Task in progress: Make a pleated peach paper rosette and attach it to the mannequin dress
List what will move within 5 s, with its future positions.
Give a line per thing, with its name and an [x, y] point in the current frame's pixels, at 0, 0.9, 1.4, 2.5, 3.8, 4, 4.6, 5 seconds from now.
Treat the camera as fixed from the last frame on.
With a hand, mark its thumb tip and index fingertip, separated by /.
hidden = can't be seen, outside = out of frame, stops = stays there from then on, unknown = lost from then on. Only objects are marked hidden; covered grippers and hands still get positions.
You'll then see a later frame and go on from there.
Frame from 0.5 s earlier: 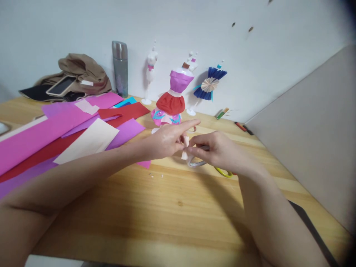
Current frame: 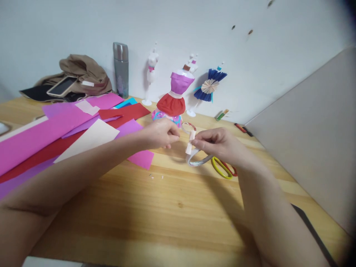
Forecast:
pleated peach paper: [191, 142] [184, 139] [182, 134] [184, 141] [188, 137] [190, 139] [192, 145] [192, 146]
white tape roll: [200, 156] [192, 153] [185, 151] [194, 144] [202, 134] [204, 137] [203, 140] [201, 140]
red and yellow handled scissors: [219, 163] [219, 163] [219, 163] [219, 163] [219, 191] [211, 186] [208, 178] [205, 178]
left hand: [177, 140]/[181, 142] [182, 140]/[179, 140] [173, 139]/[172, 139] [186, 143]/[186, 144] [191, 138]/[186, 139] [194, 141]/[186, 141] [198, 147]/[189, 147] [195, 148]/[189, 148]
right hand: [187, 144]/[193, 153] [185, 140]/[190, 150] [182, 150]/[177, 142] [197, 144]/[191, 130] [213, 178]/[205, 183] [204, 186]/[197, 180] [206, 179]/[196, 170] [201, 173]/[194, 171]

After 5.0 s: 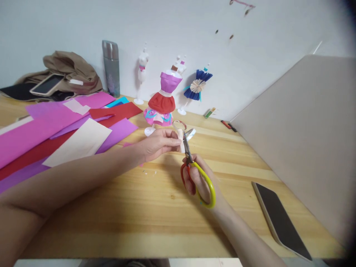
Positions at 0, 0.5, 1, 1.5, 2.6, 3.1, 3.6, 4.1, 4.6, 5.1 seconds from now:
pleated peach paper: [181, 141] [180, 138] [179, 142] [180, 148] [180, 146] [182, 114] [181, 125] [179, 121] [180, 116] [174, 124]
white tape roll: [189, 135] [186, 133] [184, 134] [186, 140] [193, 149] [191, 142] stops
red and yellow handled scissors: [192, 168] [203, 170] [197, 180] [191, 189] [184, 177] stops
left hand: [184, 143]/[179, 143] [183, 140]/[176, 141] [181, 145]/[178, 144] [183, 151]/[179, 152] [182, 149]/[179, 151] [188, 117]/[181, 120] [187, 129]/[180, 128] [186, 123]/[180, 126] [186, 124]/[179, 123] [175, 135]/[191, 101]
right hand: [190, 165]/[184, 164] [195, 165]/[195, 165] [186, 186]/[195, 179] [186, 191]/[187, 180] [200, 149]/[194, 148] [189, 117]/[188, 111] [182, 122]/[188, 126] [183, 124]/[185, 126] [175, 127]/[184, 126] [176, 132]/[186, 133]

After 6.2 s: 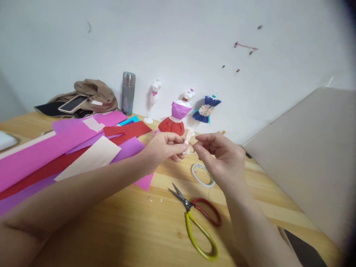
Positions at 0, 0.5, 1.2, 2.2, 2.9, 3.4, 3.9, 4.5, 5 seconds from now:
pleated peach paper: [189, 142] [189, 146] [183, 141] [190, 145] [187, 150] [185, 150] [185, 146] stops
left hand: [190, 146]/[187, 151] [191, 150]/[187, 151] [179, 143]/[179, 149] [191, 154]/[185, 154] [188, 159]/[188, 159] [188, 156]/[185, 158] [190, 150]/[185, 152] stops
right hand: [194, 146]/[196, 141] [191, 146]/[191, 152] [187, 146]/[184, 143] [193, 139]/[192, 137] [182, 149]/[184, 147] [186, 151]/[186, 143] [187, 147]/[188, 141] [186, 147]/[191, 151] [186, 151]/[191, 155]

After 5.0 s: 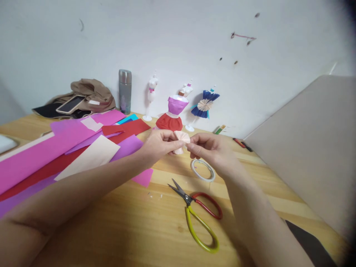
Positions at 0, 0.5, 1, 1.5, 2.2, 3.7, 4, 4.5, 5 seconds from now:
pleated peach paper: [182, 140] [184, 145] [184, 143] [183, 147] [185, 143] [181, 138] [185, 139] [184, 139] [180, 147]
left hand: [188, 143]/[181, 147] [189, 151]/[184, 153] [189, 144]/[183, 148] [184, 160]/[176, 161] [189, 148]/[185, 150] [184, 140]/[178, 145] [188, 144]/[183, 146] [188, 143]/[182, 149] [183, 152]/[188, 147]
right hand: [183, 145]/[189, 150] [187, 144]/[191, 147] [185, 149]/[187, 151] [179, 148]/[184, 153] [186, 146]/[187, 139] [176, 149]/[185, 152] [177, 148]/[185, 151] [185, 148]/[194, 151] [190, 153]/[195, 158]

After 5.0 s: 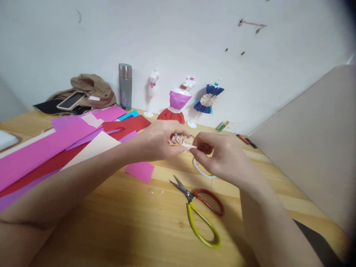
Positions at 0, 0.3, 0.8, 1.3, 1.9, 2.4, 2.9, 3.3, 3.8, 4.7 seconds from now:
pleated peach paper: [181, 143] [181, 142] [183, 142] [185, 132] [185, 132] [186, 133] [181, 142] [184, 138] [182, 130] [181, 135]
left hand: [184, 148]/[189, 142] [184, 148]/[185, 145] [188, 152]/[190, 143] [190, 137]/[183, 136] [187, 136]/[182, 134] [189, 138]/[184, 135] [187, 151]/[185, 152] [192, 148]/[188, 123] [187, 132]/[185, 135] [187, 145]/[181, 143]
right hand: [192, 149]/[197, 154] [192, 143]/[196, 149] [180, 139]/[191, 145] [181, 136]/[192, 144] [179, 139]/[191, 146] [181, 138]/[192, 145] [180, 141]/[190, 146] [191, 134]/[199, 141] [191, 132]/[192, 134] [185, 140]/[187, 146]

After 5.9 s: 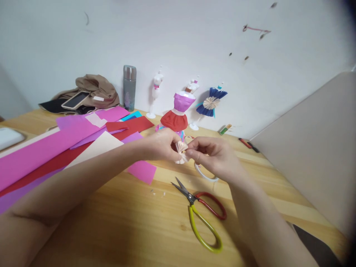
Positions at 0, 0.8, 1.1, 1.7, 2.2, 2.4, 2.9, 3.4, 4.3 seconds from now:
pleated peach paper: [182, 152] [193, 138] [189, 134] [187, 137] [186, 134] [187, 140] [182, 144] [180, 144] [186, 137]
left hand: [184, 160]/[182, 162] [192, 148]/[189, 140] [190, 134]/[186, 140] [193, 143]/[186, 146] [192, 137]/[182, 145] [195, 137]/[189, 139] [188, 137]/[181, 143] [188, 135]/[181, 140] [190, 144]/[186, 143]
right hand: [180, 151]/[188, 157] [197, 130]/[202, 137] [190, 135]/[198, 140] [189, 137]/[195, 145] [188, 138]/[193, 142] [186, 141]/[195, 147] [179, 146]/[189, 152] [179, 148]/[192, 156] [181, 146]/[192, 153]

